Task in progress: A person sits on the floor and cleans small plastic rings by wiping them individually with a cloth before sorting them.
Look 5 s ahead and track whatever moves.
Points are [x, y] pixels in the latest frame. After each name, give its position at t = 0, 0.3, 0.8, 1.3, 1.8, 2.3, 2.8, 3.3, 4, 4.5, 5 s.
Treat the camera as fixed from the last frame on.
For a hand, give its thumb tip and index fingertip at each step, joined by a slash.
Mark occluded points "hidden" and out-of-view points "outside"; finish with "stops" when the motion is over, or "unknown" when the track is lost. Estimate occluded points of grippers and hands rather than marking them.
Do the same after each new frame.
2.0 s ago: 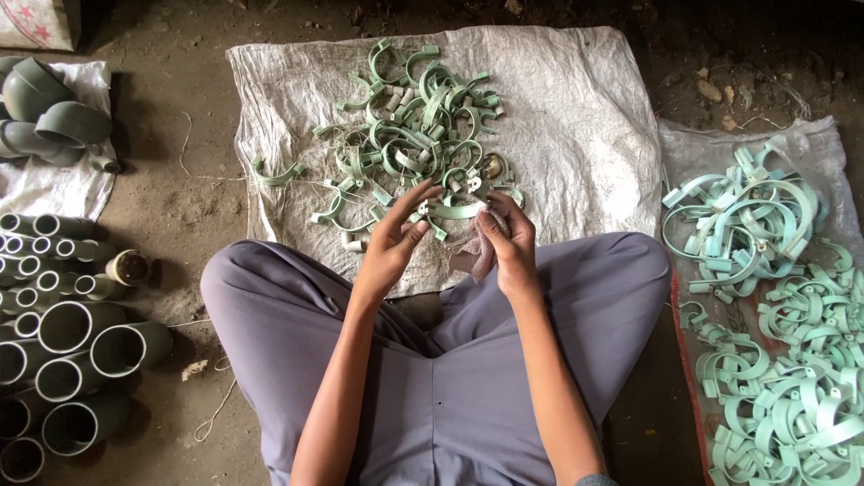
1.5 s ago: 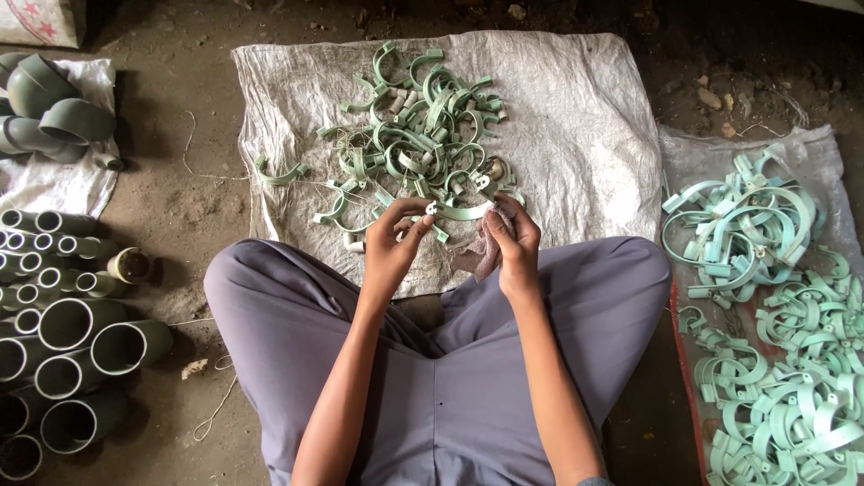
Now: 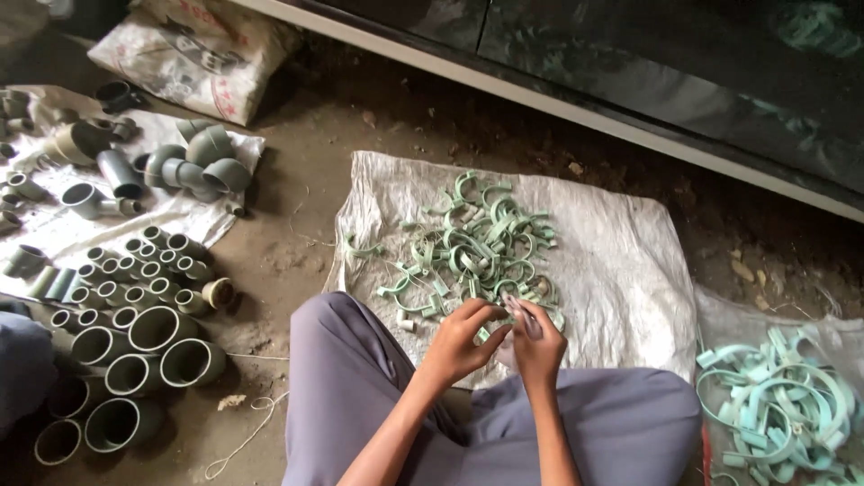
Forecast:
mauve wiping cloth: [510, 344] [525, 344] [536, 329] [528, 332] [520, 361] [514, 381] [509, 407] [525, 411] [534, 410] [526, 392] [521, 379]
green plastic half-ring clamp: [505, 313] [512, 317] [524, 306] [523, 299] [510, 308] [499, 326] [506, 358] [536, 363] [536, 356] [515, 343] [505, 329]
left hand: [508, 328]/[508, 318] [510, 323]/[507, 299] [522, 315]/[520, 293] [523, 306]/[516, 283] [521, 315]/[507, 278] [511, 335]/[507, 292] [518, 367]/[510, 321] [548, 376]/[544, 324] [563, 382]/[549, 316] [535, 365]/[517, 304] [518, 342]/[503, 286]
right hand: [517, 314]/[516, 301] [534, 317]/[527, 305] [542, 311]/[536, 298] [532, 304]/[527, 293] [516, 318]/[505, 304] [502, 328]/[499, 348] [501, 358]/[492, 347] [529, 364]/[520, 347] [547, 348]/[537, 328] [523, 342]/[519, 322] [513, 330]/[508, 313]

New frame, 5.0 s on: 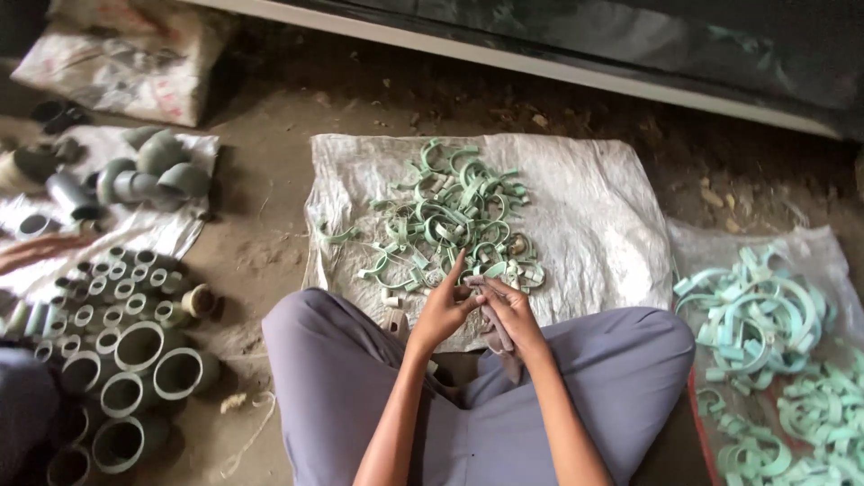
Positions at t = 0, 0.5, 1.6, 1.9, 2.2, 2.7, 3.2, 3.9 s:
mauve wiping cloth: [499, 336] [505, 326] [505, 305] [502, 289] [497, 295] stops
green plastic half-ring clamp: [477, 292] [483, 289] [505, 277] [489, 263] stops
left hand: [487, 302]/[468, 251] [492, 294]/[479, 245] [432, 197]/[437, 189] [435, 188]/[439, 176] [454, 185]/[443, 171] [439, 175]/[446, 179] [456, 169]/[459, 165] [452, 179]/[457, 170]
right hand: [486, 291]/[479, 276] [493, 289]/[482, 273] [520, 277]/[518, 267] [514, 263]/[507, 255] [507, 267]/[507, 262] stops

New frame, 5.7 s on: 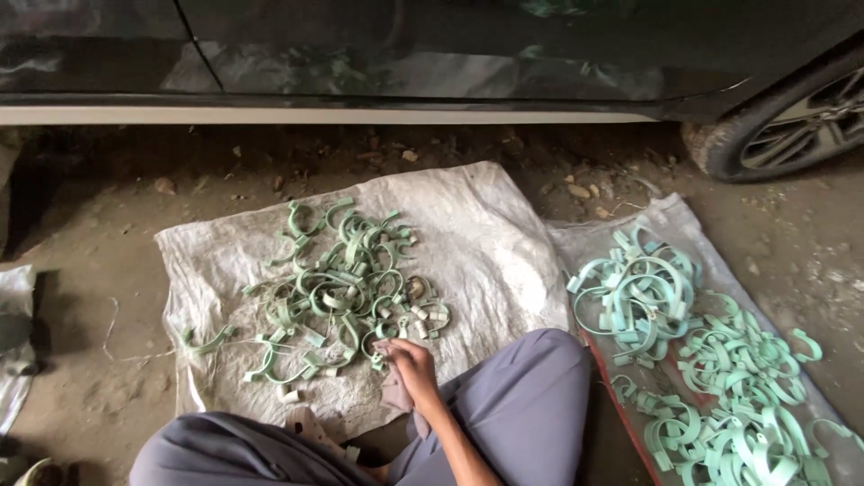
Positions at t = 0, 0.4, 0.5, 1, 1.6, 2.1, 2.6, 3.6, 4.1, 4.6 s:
mauve wiping cloth: [396, 389] [395, 393] [396, 391] [393, 380] [390, 379] [384, 384] [379, 391] [400, 351] [381, 370] [380, 400]
green plastic half-ring clamp: [370, 350] [373, 356] [373, 356] [369, 354] [368, 354] [361, 347] [348, 359] [365, 347] [365, 348] [351, 357]
right hand: [394, 350]/[389, 339] [387, 354]/[381, 343] [388, 357]/[382, 348] [383, 354]/[375, 352] [393, 340]/[384, 330] [383, 344]/[377, 335] [369, 357]/[363, 349] [393, 345]/[382, 333] [369, 367]/[365, 363] [361, 370]/[356, 366]

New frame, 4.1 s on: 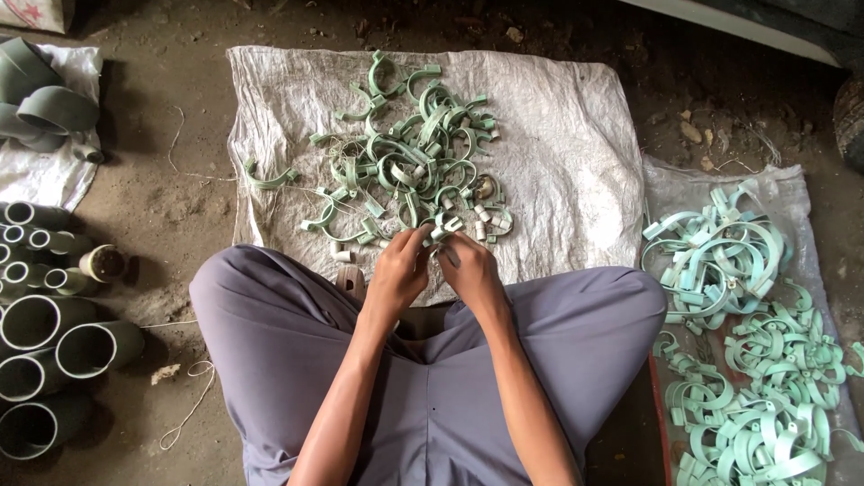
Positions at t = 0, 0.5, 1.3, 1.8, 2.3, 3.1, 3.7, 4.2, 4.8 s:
mauve wiping cloth: [451, 257] [451, 284] [451, 274] [475, 267] [466, 277] [465, 288] [462, 281] [468, 261] [433, 278]
green plastic half-ring clamp: [443, 229] [431, 233] [437, 238] [428, 234] [435, 248] [455, 247] [452, 238] [446, 236] [419, 258]
left hand: [430, 247]/[432, 230] [417, 233]/[420, 211] [431, 236]/[436, 222] [410, 225]/[413, 211] [411, 230]/[409, 216] [422, 242]/[421, 210] [441, 250]/[440, 236] [442, 254]/[438, 237] [418, 268]/[420, 249]
right hand: [439, 250]/[435, 245] [438, 249]/[432, 244] [441, 245]/[435, 244] [501, 233]/[501, 222] [487, 232]/[483, 224] [492, 223]/[477, 220] [480, 228]/[471, 226] [481, 238]/[479, 232] [436, 259]/[421, 226]

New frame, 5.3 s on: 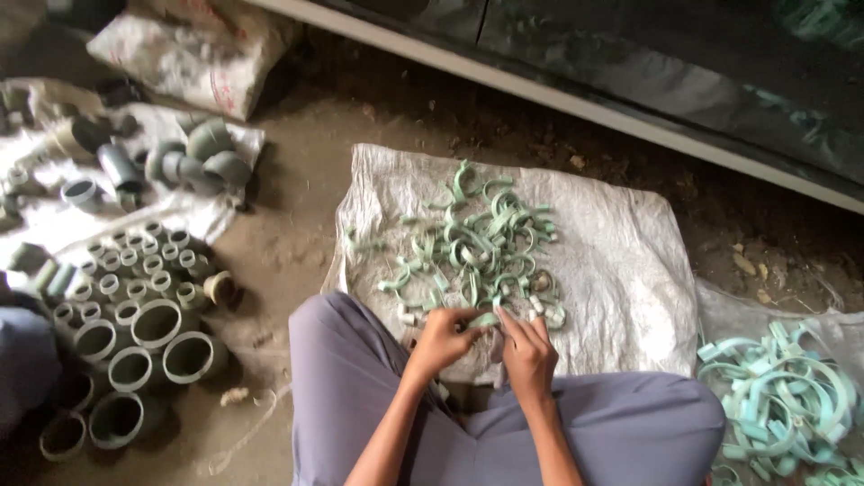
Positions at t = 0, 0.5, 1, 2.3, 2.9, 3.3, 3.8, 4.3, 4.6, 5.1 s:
mauve wiping cloth: [498, 346] [504, 339] [503, 321] [531, 325] [518, 333] [537, 327] [520, 339] [523, 328] [495, 342] [507, 331]
green plastic half-ring clamp: [483, 320] [488, 320] [491, 292] [512, 319] [505, 324] [507, 328] [511, 320] [507, 316] [501, 306] [501, 312]
left hand: [486, 330]/[486, 314] [491, 319]/[485, 313] [480, 306]/[480, 290] [505, 323]/[510, 316] [494, 323]/[500, 317] [495, 326]/[503, 318] [503, 331]/[508, 304] [499, 326]/[499, 310] [491, 320]/[497, 310] [497, 324]/[502, 317]
right hand: [518, 329]/[499, 310] [515, 326]/[508, 320] [523, 312]/[522, 301] [525, 311]/[526, 311] [517, 317]/[511, 320] [545, 309]/[546, 307] [537, 316]/[540, 311] [528, 310]/[531, 307] [502, 322]/[496, 321] [511, 310]/[509, 314]

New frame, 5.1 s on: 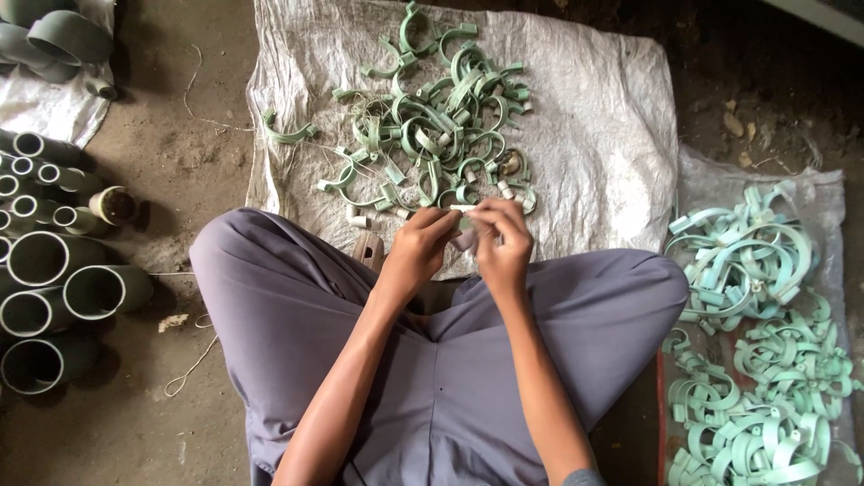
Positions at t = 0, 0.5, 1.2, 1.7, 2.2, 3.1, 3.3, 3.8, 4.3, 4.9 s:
mauve wiping cloth: [468, 236] [461, 234] [472, 242] [476, 238] [476, 257] [499, 244] [493, 243] [498, 245] [501, 241] [500, 257]
green plastic half-ring clamp: [462, 213] [453, 196] [431, 192] [463, 218] [434, 205] [482, 230] [475, 228] [476, 234] stops
left hand: [457, 227]/[463, 218] [455, 217]/[444, 186] [435, 206]/[438, 206] [466, 239]/[459, 231] [440, 221]/[432, 211] [476, 249]/[472, 243] [470, 245]/[464, 242] [470, 247]/[465, 242] [470, 248]/[466, 240] [475, 248]/[462, 246]
right hand: [473, 211]/[471, 215] [487, 210]/[485, 210] [501, 208]/[496, 206] [471, 207]/[474, 205] [473, 231]/[482, 207] [502, 209]/[501, 210] [497, 215]/[488, 214] [499, 217]/[488, 227] [498, 218]/[488, 219] [498, 222]/[487, 230]

